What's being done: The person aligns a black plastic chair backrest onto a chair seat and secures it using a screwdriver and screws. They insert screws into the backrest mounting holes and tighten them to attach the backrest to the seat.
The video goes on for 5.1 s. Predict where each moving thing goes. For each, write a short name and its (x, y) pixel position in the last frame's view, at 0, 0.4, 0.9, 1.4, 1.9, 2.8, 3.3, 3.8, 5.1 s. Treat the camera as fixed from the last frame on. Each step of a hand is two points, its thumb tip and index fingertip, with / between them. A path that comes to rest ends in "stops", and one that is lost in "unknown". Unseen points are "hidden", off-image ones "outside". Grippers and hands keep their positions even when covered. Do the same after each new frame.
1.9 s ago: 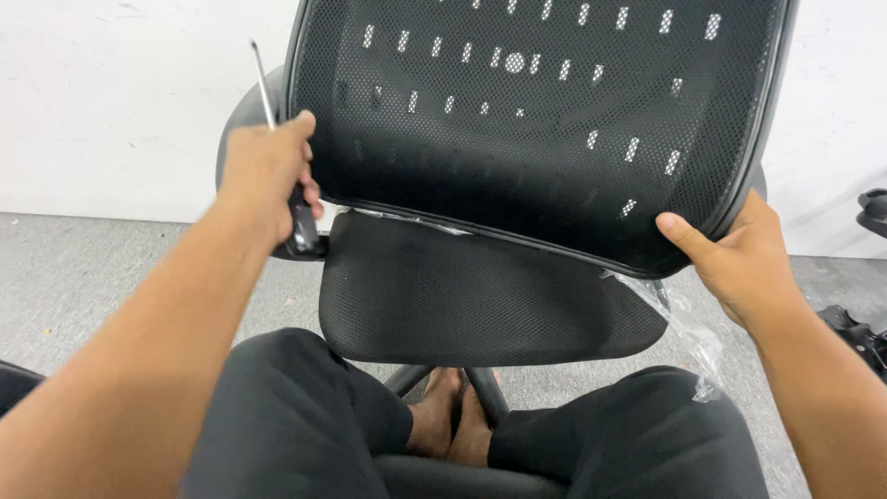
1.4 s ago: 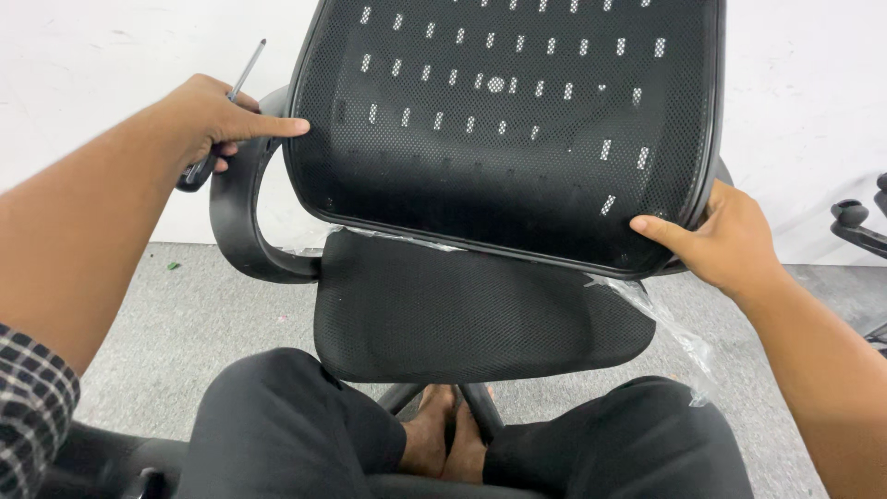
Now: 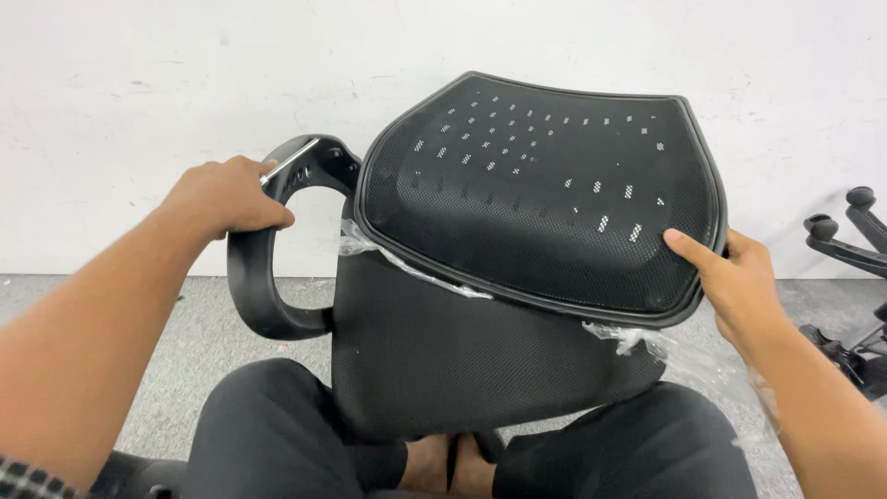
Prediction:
black-handled screwdriver: (243, 194) (257, 186) (256, 182) (250, 180) (247, 184) (245, 181) (251, 180) (245, 183) (244, 171)
left hand: (279, 228)/(267, 171) (284, 224)/(271, 198) (296, 219)/(274, 184) (292, 211)/(269, 180) (289, 212)/(267, 190) (290, 211)/(266, 190) (297, 206)/(269, 183) (294, 209)/(262, 188) (292, 199)/(252, 177)
right hand: (675, 239)/(674, 236) (690, 250)/(690, 250) (684, 247)/(684, 251) (680, 242)/(680, 247) (674, 241)/(681, 250) (684, 240)/(687, 245) (682, 241)/(688, 253) (692, 234)/(694, 246) (703, 220)/(703, 224)

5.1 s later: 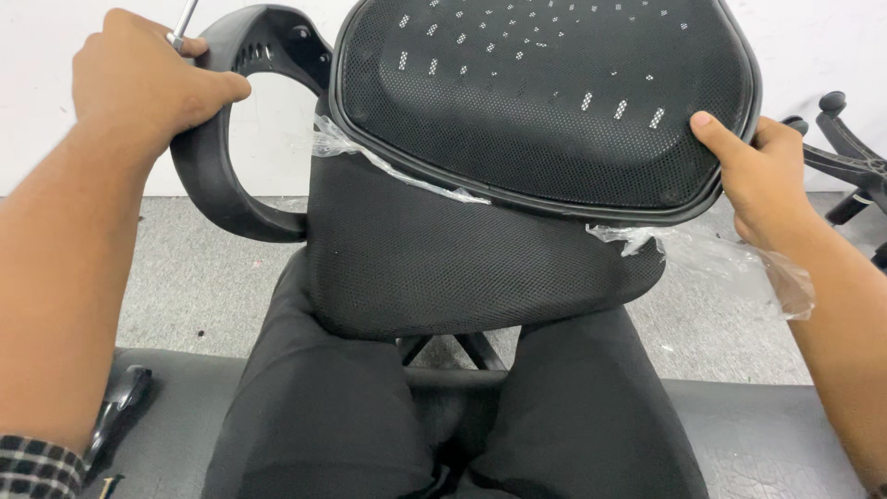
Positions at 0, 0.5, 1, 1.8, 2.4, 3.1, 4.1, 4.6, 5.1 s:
black mesh chair backrest: (541, 76) (537, 72) (536, 80) (545, 80) (546, 80) (545, 82) (552, 72) (536, 62) (508, 32)
black-handled screwdriver: (172, 49) (167, 47) (175, 60) (179, 52) (174, 51) (171, 49) (193, 24) (299, 41) (205, 32)
black office chair with armrests: (464, 243) (465, 246) (465, 249) (464, 245) (464, 248) (462, 246) (473, 238) (478, 223) (459, 233)
left hand: (238, 90)/(184, 59) (237, 89)/(180, 57) (242, 101)/(187, 64) (242, 94)/(195, 61) (240, 91)/(195, 56) (237, 89)/(191, 57) (242, 61)/(205, 31) outside/(327, 19) (287, 37)/(260, 17)
right hand: (704, 123)/(701, 130) (704, 121)/(702, 135) (692, 137)/(689, 155) (694, 139)/(694, 160) (693, 138)/(695, 160) (692, 142)/(698, 164) (710, 115)/(707, 128) (693, 131)/(711, 113) (684, 153)/(742, 56)

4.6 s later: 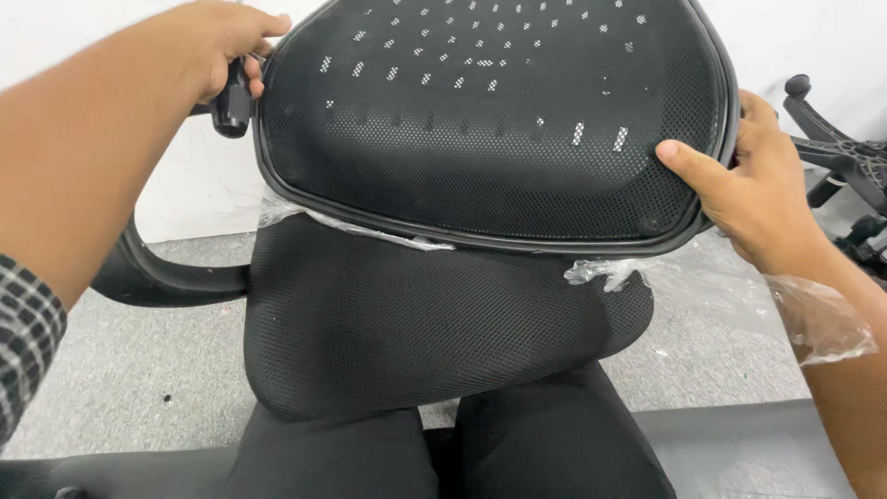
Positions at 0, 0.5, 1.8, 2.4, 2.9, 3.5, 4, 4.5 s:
black mesh chair backrest: (492, 86) (458, 59) (414, 53) (408, 127) (418, 200) (415, 216) (414, 220) (428, 223)
black-handled screwdriver: (236, 80) (117, 85) (128, 60) (53, 184) (21, 277) (49, 240) (76, 253) (112, 311)
black office chair with armrests: (437, 298) (415, 313) (415, 313) (415, 313) (415, 313) (388, 323) (394, 317) (395, 329)
left hand: (279, 25)/(266, 54) (217, 80)/(181, 62) (215, 119)/(126, 59) (217, 201)/(147, 147) (142, 286)/(129, 163) (108, 135)/(96, 176) (131, 144)/(121, 200) (155, 185)/(143, 259)
right hand: (665, 152)/(681, 128) (657, 172)/(707, 67) (596, 109)/(627, 56) (579, 205)/(593, 151) (586, 277)/(605, 232) (630, 308)/(599, 261) (530, 298)/(525, 260) (532, 274)/(542, 250)

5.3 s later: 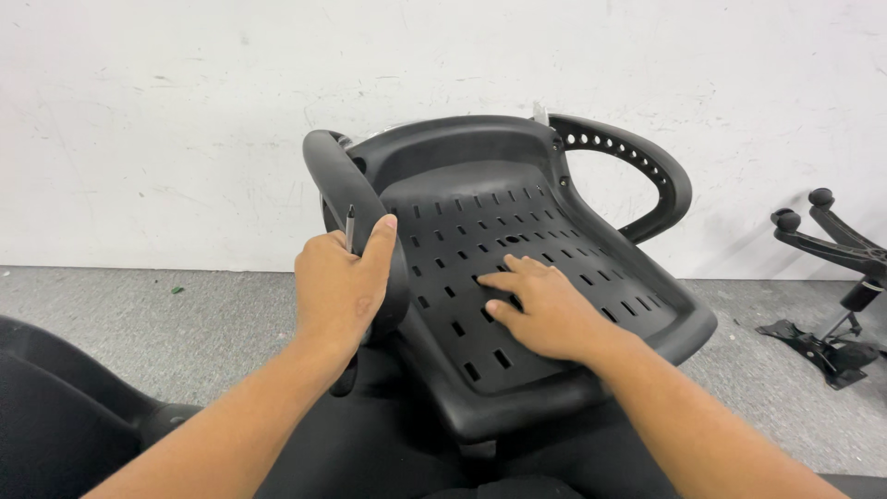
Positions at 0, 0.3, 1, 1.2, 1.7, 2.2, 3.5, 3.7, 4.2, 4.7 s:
black mesh chair backrest: (510, 249) (519, 251) (533, 246) (534, 245) (533, 229) (534, 230) (523, 193) (517, 189) (504, 188) (497, 195)
black-handled screwdriver: (346, 305) (379, 314) (376, 318) (302, 271) (311, 291) (343, 308) (574, 324) (581, 333) (365, 249) (264, 254)
black office chair with armrests: (478, 305) (485, 308) (477, 312) (472, 311) (471, 317) (470, 318) (445, 293) (445, 293) (477, 310) (485, 308)
left hand: (392, 222)/(366, 286) (421, 234)/(404, 300) (419, 210)/(409, 284) (349, 187)/(332, 238) (372, 203)/(341, 263) (401, 224)/(363, 291) (627, 312)/(606, 310) (635, 296)/(621, 312) (391, 158)/(380, 189) (317, 181)/(285, 204)
right hand: (490, 309)/(482, 276) (482, 308)/(471, 286) (540, 238)/(495, 305) (570, 240)/(529, 309) (653, 229)/(640, 295) (537, 248)/(581, 293) (638, 225)/(640, 259) (601, 264)/(619, 228) (638, 253)/(636, 226) (659, 242)/(665, 227)

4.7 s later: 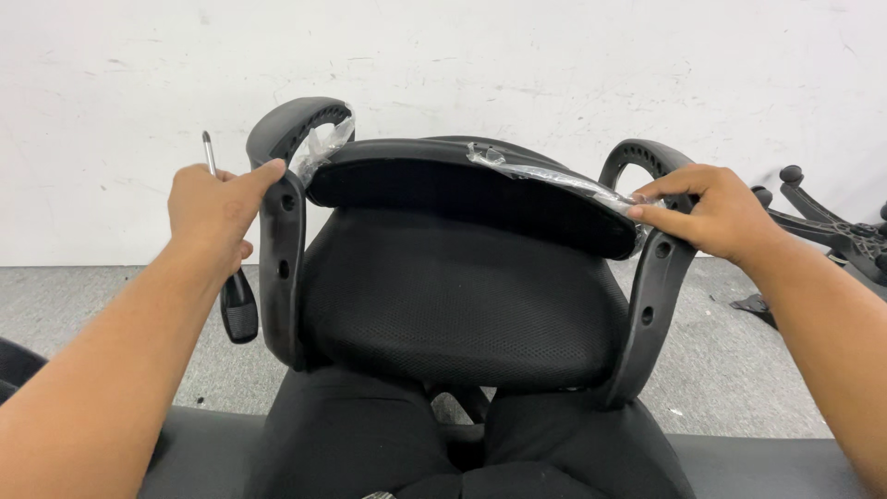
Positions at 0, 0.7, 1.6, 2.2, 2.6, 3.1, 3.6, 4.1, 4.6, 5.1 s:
black mesh chair backrest: (471, 177) (467, 177) (472, 173) (474, 159) (475, 163) (469, 162) (474, 154) (470, 136) (474, 137) (475, 142)
black-handled screwdriver: (226, 247) (242, 297) (227, 319) (402, 233) (379, 299) (383, 301) (389, 301) (385, 323) (387, 339) (353, 318)
black office chair with armrests: (460, 294) (455, 296) (468, 314) (464, 355) stops
left hand: (279, 168)/(246, 193) (318, 227)/(274, 258) (321, 263)/(268, 296) (443, 239)/(415, 237) (502, 307)/(432, 304) (503, 297)/(439, 309) (510, 315)/(444, 313) (508, 339)/(448, 331) (479, 354)/(444, 312) (414, 341)/(422, 297)
right hand: (632, 220)/(638, 205) (594, 226)/(616, 207) (540, 255)/(541, 229) (554, 316)/(533, 281) (541, 303)/(574, 301) (470, 254)/(466, 216) (450, 220)/(467, 211) (435, 202)/(466, 193) (443, 216)/(465, 199) (441, 216)/(466, 201)

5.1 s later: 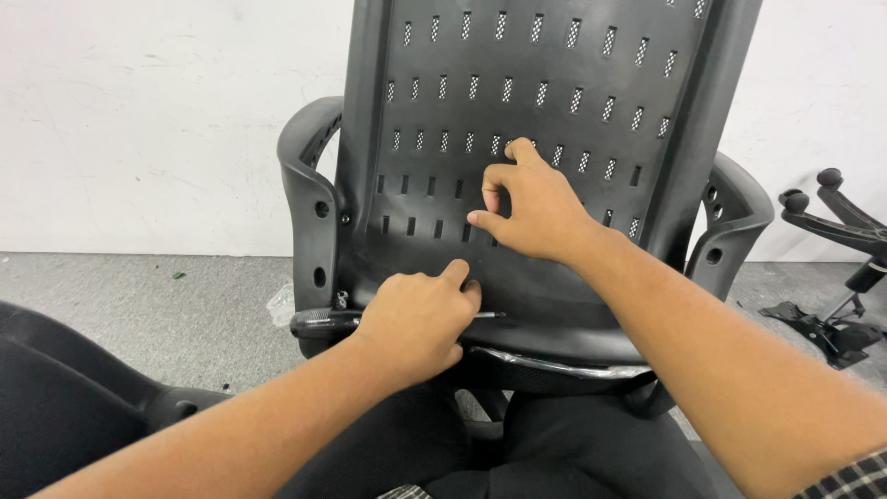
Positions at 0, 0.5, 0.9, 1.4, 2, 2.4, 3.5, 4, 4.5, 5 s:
black mesh chair backrest: (513, 147) (516, 159) (510, 163) (527, 152) (541, 149) (541, 148) (544, 151) (542, 146) stops
black-handled screwdriver: (384, 322) (412, 313) (439, 322) (409, 343) (434, 314) (461, 272) (480, 92) (391, 145) (360, 98) (323, 196)
left hand: (445, 347)/(454, 303) (474, 346)/(467, 329) (495, 339)/(494, 336) (511, 383)/(479, 327) (438, 195)/(488, 247) (493, 162)/(512, 152) (538, 55)/(528, 23) outside outside (364, 41)/(305, 94)
right hand: (475, 221)/(501, 207) (496, 220)/(500, 202) (489, 220)/(504, 202) (485, 227)/(514, 215) (500, 240)/(527, 232) (525, 229)/(526, 219) (540, 251)/(533, 250) (534, 247)/(524, 247) stops

